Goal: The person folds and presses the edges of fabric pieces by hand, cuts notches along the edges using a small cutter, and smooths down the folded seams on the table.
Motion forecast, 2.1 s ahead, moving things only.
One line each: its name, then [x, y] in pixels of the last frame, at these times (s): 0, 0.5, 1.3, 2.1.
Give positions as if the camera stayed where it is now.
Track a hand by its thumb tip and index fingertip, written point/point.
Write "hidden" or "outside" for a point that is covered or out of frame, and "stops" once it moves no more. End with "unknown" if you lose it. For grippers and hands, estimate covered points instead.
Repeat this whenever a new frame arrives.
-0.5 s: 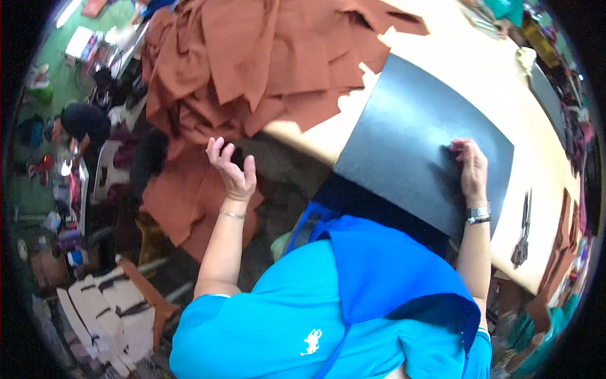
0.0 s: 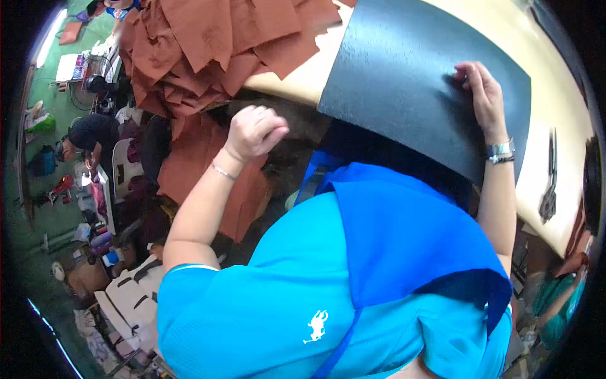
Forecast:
rust-brown fabric piece: [216, 21] [216, 21] [216, 21] [447, 61]
left hand: [285, 125]/[279, 125] [254, 155]/[253, 150] [310, 109]/[292, 98] [444, 151]/[448, 134]
right hand: [468, 66]/[456, 69] [466, 67]/[454, 67] [464, 68]/[458, 74] [534, 79]/[528, 72]

